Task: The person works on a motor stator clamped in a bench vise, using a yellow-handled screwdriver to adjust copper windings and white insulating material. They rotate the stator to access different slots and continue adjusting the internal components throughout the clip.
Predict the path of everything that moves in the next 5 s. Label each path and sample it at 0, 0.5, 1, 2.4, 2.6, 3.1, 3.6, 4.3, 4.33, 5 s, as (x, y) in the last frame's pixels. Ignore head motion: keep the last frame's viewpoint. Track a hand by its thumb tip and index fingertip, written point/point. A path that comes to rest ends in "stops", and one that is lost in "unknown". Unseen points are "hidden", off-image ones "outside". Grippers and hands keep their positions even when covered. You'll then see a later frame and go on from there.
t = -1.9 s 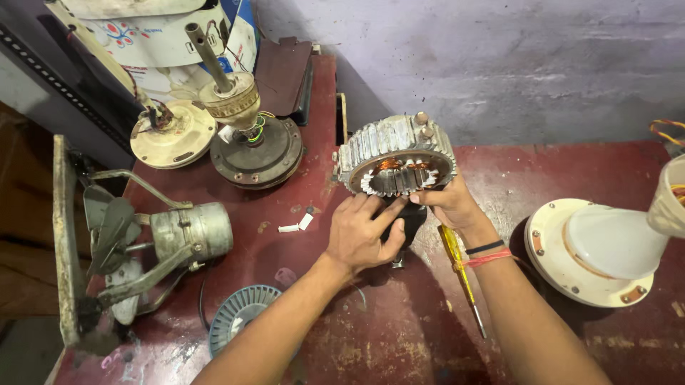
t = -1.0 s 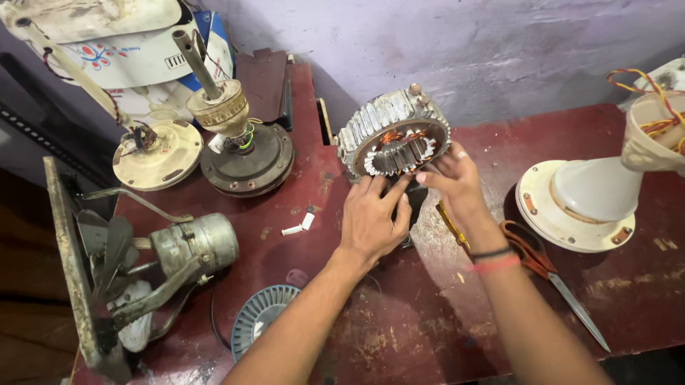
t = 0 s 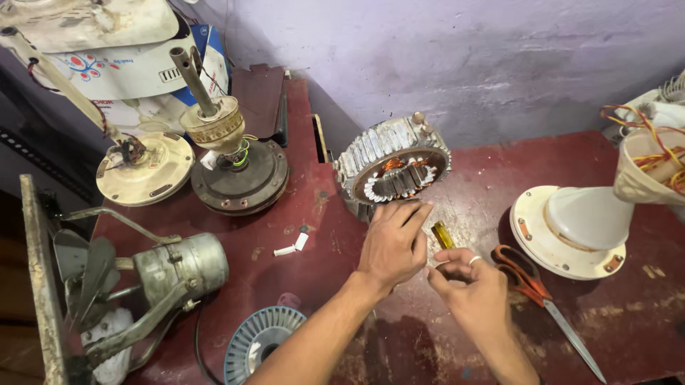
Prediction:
left hand: (419, 230)/(430, 204) (428, 226)/(427, 204) (369, 224)/(370, 219) (352, 137)/(381, 143) (350, 136)/(378, 140) (350, 141)/(375, 144) (349, 141)/(372, 145) (350, 138)/(377, 144) stops
right hand: (431, 271)/(439, 255) (447, 237)/(450, 226) (428, 201)/(435, 198) (418, 206)/(423, 199) (411, 214)/(417, 200) (408, 212)/(411, 203) (407, 208)/(410, 200) (415, 192)/(428, 215) (415, 192)/(427, 213) (415, 185)/(424, 204)

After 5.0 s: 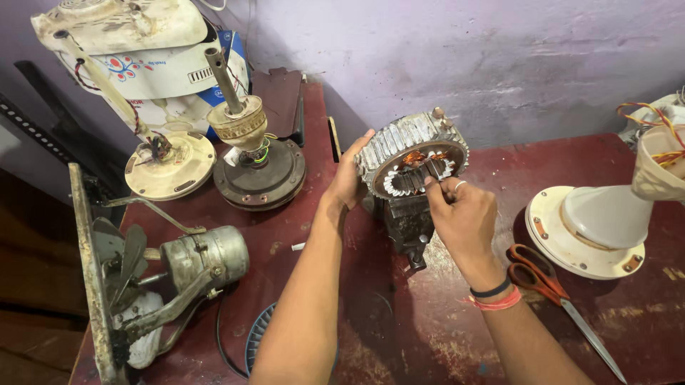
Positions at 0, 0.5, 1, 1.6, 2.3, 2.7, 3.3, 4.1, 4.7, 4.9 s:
left hand: (369, 133)/(393, 136) (369, 137)/(391, 138) (369, 139)/(389, 139) (367, 140)/(390, 139) (359, 137)/(384, 142) (361, 137)/(383, 140) (383, 204)/(385, 153) (421, 196)/(408, 166) stops
right hand: (431, 177)/(438, 196) (430, 177)/(438, 198) (430, 180)/(437, 200) (440, 198)/(443, 210) (424, 194)/(425, 162) (424, 197)/(423, 160) (427, 195)/(420, 164) (429, 196)/(422, 170) (433, 189)/(428, 163) (434, 190)/(429, 162)

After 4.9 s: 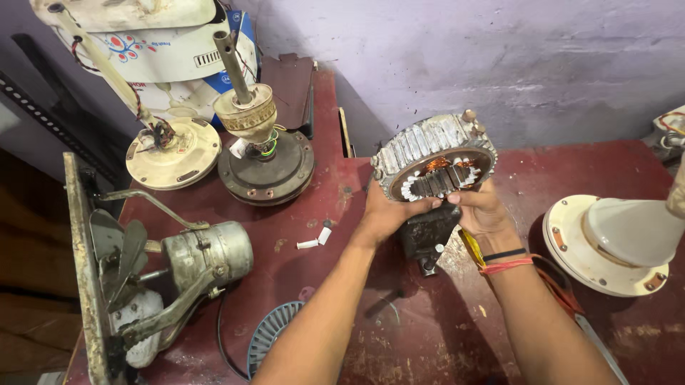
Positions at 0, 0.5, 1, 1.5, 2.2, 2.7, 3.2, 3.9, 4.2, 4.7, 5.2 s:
left hand: (438, 205)/(428, 168) (439, 208)/(430, 172) (438, 207)/(430, 173) (439, 207)/(430, 174) (438, 206)/(430, 172) (438, 210)/(429, 175) (414, 232)/(372, 175) (433, 277)/(449, 262) (447, 254)/(468, 239) (450, 258)/(482, 232) (448, 256)/(482, 223)
right hand: (452, 197)/(449, 166) (450, 195)/(445, 165) (450, 199)/(446, 171) (450, 199)/(447, 165) (450, 197)/(448, 163) (451, 200)/(446, 165) (480, 223)/(490, 195) (465, 291)/(470, 261) (466, 282)/(472, 263) (467, 284)/(466, 277) (475, 274)/(469, 261)

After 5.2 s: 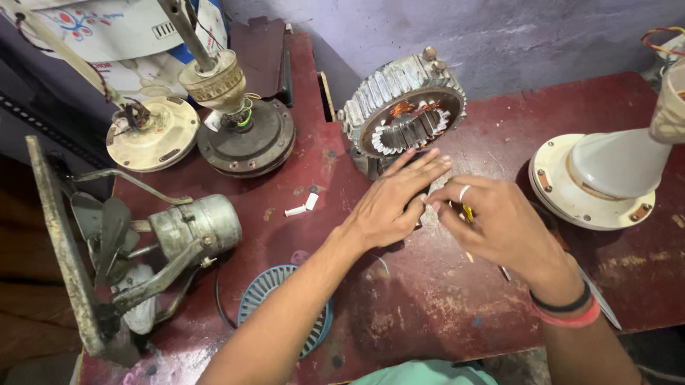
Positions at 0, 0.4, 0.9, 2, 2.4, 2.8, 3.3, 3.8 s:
left hand: (418, 198)/(449, 162) (422, 176)/(418, 158) (416, 167)/(411, 162) (315, 134)/(322, 126) (343, 89)/(364, 91) (355, 96)/(378, 106) (355, 97)/(370, 105) (353, 93)/(380, 95)
right hand: (441, 211)/(435, 199) (435, 166)/(427, 166) (462, 149)/(440, 143) (434, 144)/(430, 138) (426, 144)/(423, 139) (420, 136)/(419, 130) (417, 143)/(420, 138) (416, 148)/(418, 150)

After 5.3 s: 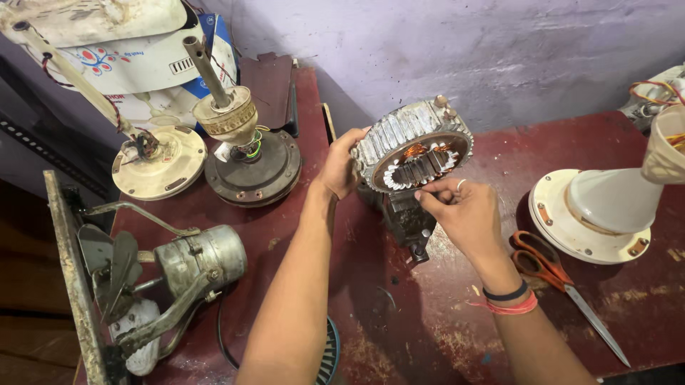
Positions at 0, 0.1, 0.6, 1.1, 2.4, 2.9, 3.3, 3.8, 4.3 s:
yellow-handled screwdriver: hidden hidden hidden hidden (471, 242) (471, 242) (471, 242) (471, 242) (523, 232)
left hand: (364, 130)/(386, 132) (364, 130)/(387, 131) (367, 130)/(388, 134) (366, 129)/(388, 132) (369, 133)/(393, 136) (364, 133)/(386, 132) (361, 138)/(383, 137) (349, 131)/(364, 112) (320, 106)/(354, 100)
right hand: (421, 194)/(428, 190) (418, 194)/(426, 189) (435, 185)/(433, 183) (439, 180)/(441, 178) (432, 188)/(482, 143) (429, 187)/(427, 145) (428, 188)/(423, 158) (469, 221)/(478, 201) (511, 242)/(521, 235)

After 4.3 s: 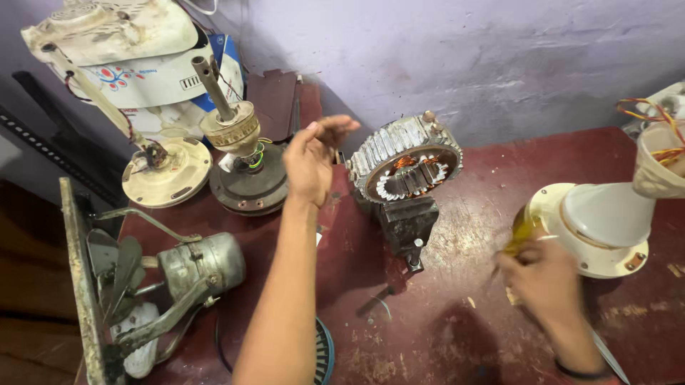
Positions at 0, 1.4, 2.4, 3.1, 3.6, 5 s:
yellow-handled screwdriver: (512, 246) (440, 237) (514, 245) (450, 270) stops
left hand: (313, 123)/(345, 117) (359, 139)/(385, 141) (360, 144)/(382, 141) (359, 176)/(361, 175) (413, 214)/(416, 188) (409, 227)/(419, 214)
right hand: (501, 255)/(510, 248) (426, 225)/(433, 217) (501, 231)/(499, 233) (465, 188)/(465, 125) (430, 205)/(422, 153) (432, 195)/(433, 164)

